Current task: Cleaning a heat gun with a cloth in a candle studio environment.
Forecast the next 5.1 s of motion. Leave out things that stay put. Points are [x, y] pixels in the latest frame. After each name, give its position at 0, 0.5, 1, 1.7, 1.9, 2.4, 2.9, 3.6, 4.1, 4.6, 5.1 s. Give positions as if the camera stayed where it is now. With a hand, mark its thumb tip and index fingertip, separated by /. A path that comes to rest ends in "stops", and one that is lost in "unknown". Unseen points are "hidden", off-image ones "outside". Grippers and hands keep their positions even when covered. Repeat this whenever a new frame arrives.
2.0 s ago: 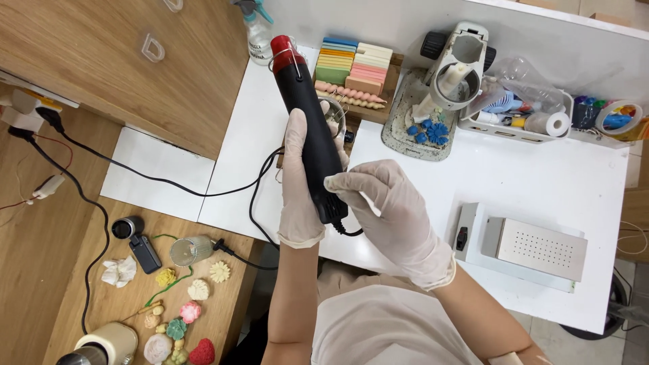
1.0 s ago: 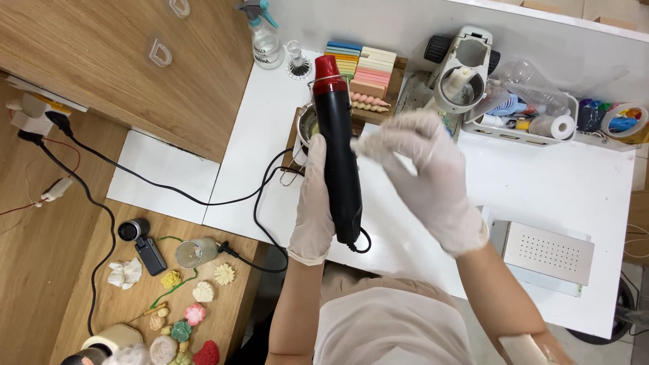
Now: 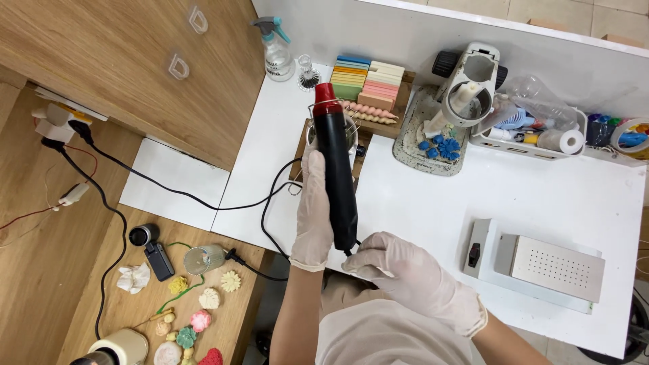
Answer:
black heat gun with red nozzle: [336, 168] [333, 181] [317, 181] [343, 170] [360, 179] [386, 169] [392, 174] [411, 217] [409, 231] stops
small white cloth: [351, 266] [425, 205] [412, 205] [361, 204] [376, 193] hidden hidden [491, 141] [468, 157] [455, 170] [453, 172]
left hand: [312, 154]/[326, 144] [313, 162]/[347, 167] [337, 189]/[327, 171] [351, 216]/[310, 174] [354, 219]/[333, 190] [258, 248]/[284, 246] [337, 215]/[377, 209] [405, 290]/[399, 224] [399, 304]/[395, 234] stops
right hand: [364, 274]/[350, 262] [431, 201]/[430, 189] [419, 200]/[412, 182] [362, 203]/[353, 193] [365, 187]/[365, 180] [399, 161]/[377, 150] [415, 160]/[377, 153] [490, 146]/[512, 111] [472, 160]/[468, 151] [461, 175]/[458, 171] [460, 179]/[457, 175]

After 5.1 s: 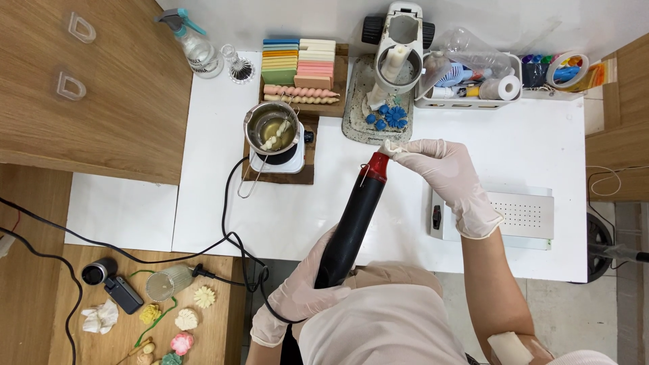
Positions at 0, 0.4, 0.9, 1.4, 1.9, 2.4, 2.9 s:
black heat gun with red nozzle: [354, 221] [353, 222] [353, 221] [355, 221] [354, 213] [350, 200] [354, 192]
small white cloth: [391, 148] [391, 151] [392, 149] [392, 148] [389, 141] [397, 129] hidden
left hand: [355, 292]/[346, 224] [354, 294]/[346, 225] [349, 295]/[347, 224] [342, 294]/[346, 225] [343, 285]/[347, 222] [342, 272]/[348, 212] [303, 240]/[344, 195]
right hand: [399, 154]/[396, 151] [398, 156]/[394, 152] [400, 156]/[398, 154] [398, 155]/[395, 153] [394, 149]/[391, 145] [399, 135]/[398, 131] [355, 255]/[335, 235]

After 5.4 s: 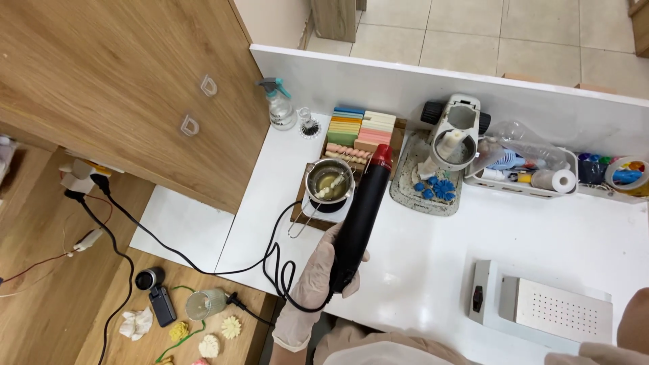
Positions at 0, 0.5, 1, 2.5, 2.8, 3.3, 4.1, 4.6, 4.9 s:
black heat gun with red nozzle: [361, 218] [360, 209] [355, 213] [347, 185] [353, 191] [360, 200] [370, 204] [355, 199] [350, 199]
small white cloth: hidden [433, 260] [362, 205] [339, 278] [349, 240] [361, 249] [372, 227] [351, 249] [347, 248]
left hand: [321, 242]/[355, 223] [330, 241]/[362, 226] [343, 250]/[347, 214] [317, 213]/[352, 203] [334, 213]/[351, 197] [336, 212]/[359, 208] [337, 215]/[366, 221] [323, 212]/[345, 214] [318, 212]/[338, 213]

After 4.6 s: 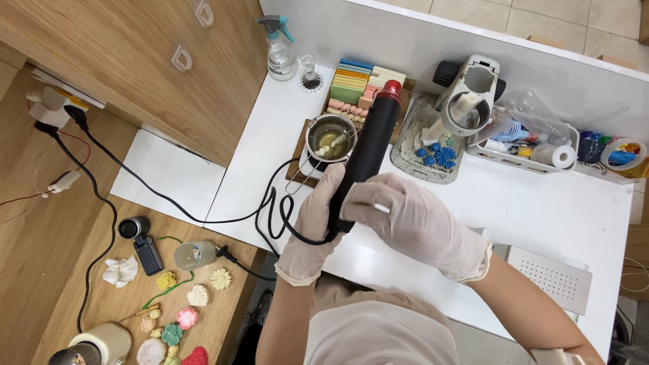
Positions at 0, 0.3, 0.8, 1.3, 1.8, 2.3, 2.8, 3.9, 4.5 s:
black heat gun with red nozzle: [368, 154] [362, 154] [385, 156] [396, 162] [387, 158] [388, 166] [400, 192] [393, 199] [393, 200]
small white cloth: [363, 206] [358, 204] [364, 175] [360, 206] [461, 127] [447, 138] [458, 121] [441, 134] [440, 135]
left hand: [333, 166]/[355, 170] [328, 166]/[348, 169] [342, 167]/[371, 172] [352, 173]/[374, 177] [344, 169]/[387, 163] [377, 252]/[391, 168] [376, 258]/[394, 204] [373, 260]/[387, 208] [371, 252]/[388, 210]
right hand: [365, 217]/[350, 212] [364, 212]/[347, 210] [380, 182]/[363, 175] [378, 216]/[363, 212] [467, 131]/[469, 125] [453, 138]/[452, 132] [467, 120]/[462, 112] [450, 138]/[442, 132] [449, 138]/[443, 134]

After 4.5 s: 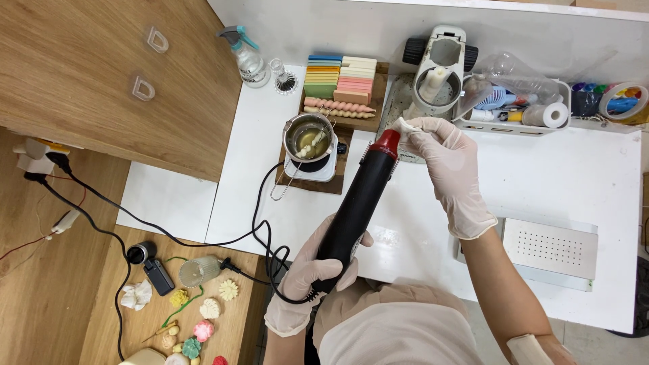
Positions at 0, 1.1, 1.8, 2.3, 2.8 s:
black heat gun with red nozzle: [358, 206] [340, 195] [337, 195] [348, 195] [346, 188]
small white cloth: [404, 128] [335, 226] [321, 243] [314, 268] [314, 248]
left hand: [336, 265]/[359, 214] [271, 221]/[344, 192] [280, 205]/[337, 190] [284, 200]/[345, 191] [285, 202]/[341, 185]
right hand: [413, 130]/[407, 126] [354, 231]/[337, 228] [340, 241]/[318, 240] [340, 252]/[315, 258] [334, 240]/[312, 242]

